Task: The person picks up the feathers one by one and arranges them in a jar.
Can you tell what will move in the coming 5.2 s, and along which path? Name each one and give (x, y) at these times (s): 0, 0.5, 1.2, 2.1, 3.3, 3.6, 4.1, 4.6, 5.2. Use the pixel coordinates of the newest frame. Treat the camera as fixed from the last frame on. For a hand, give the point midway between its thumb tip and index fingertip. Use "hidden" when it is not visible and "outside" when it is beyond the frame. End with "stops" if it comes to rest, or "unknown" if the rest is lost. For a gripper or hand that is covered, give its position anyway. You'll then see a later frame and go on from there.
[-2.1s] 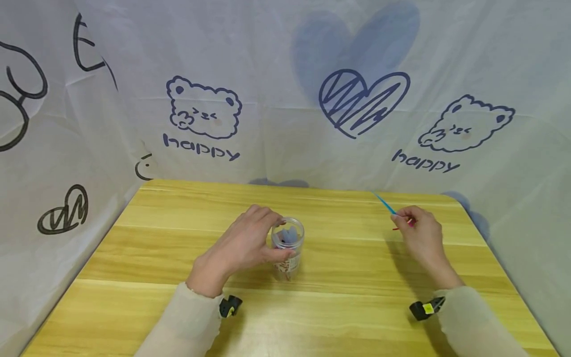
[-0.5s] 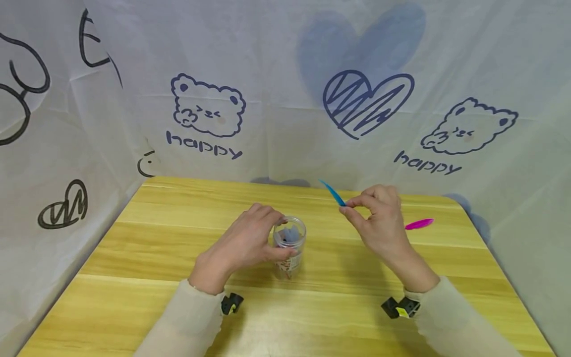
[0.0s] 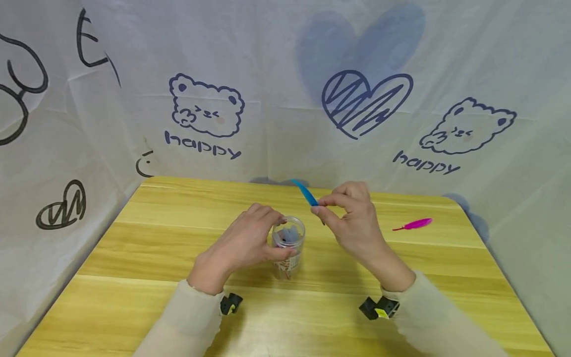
blue feather: (311, 200) (290, 207) (288, 214) hidden (295, 246) stops
right hand: (312, 208) (292, 215) (289, 227) (289, 232) (373, 212) (398, 214) (407, 219) (404, 230) (400, 232)

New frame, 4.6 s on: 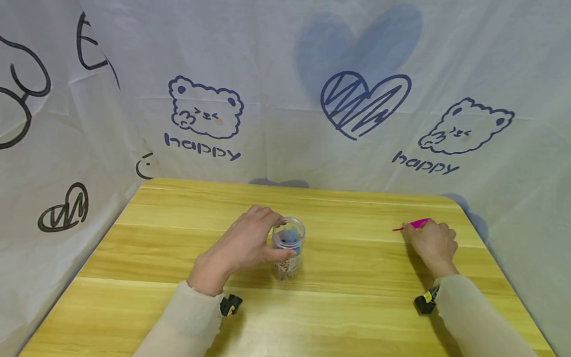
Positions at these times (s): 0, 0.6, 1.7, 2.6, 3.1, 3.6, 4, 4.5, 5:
magenta feather: (416, 224) (416, 222) (403, 221) (395, 220) (400, 218) (400, 211) (389, 207) (376, 200) (357, 196)
right hand: (403, 230) (400, 232) (399, 224) (398, 229) (397, 224) (392, 219) (383, 211) (371, 206) (352, 204)

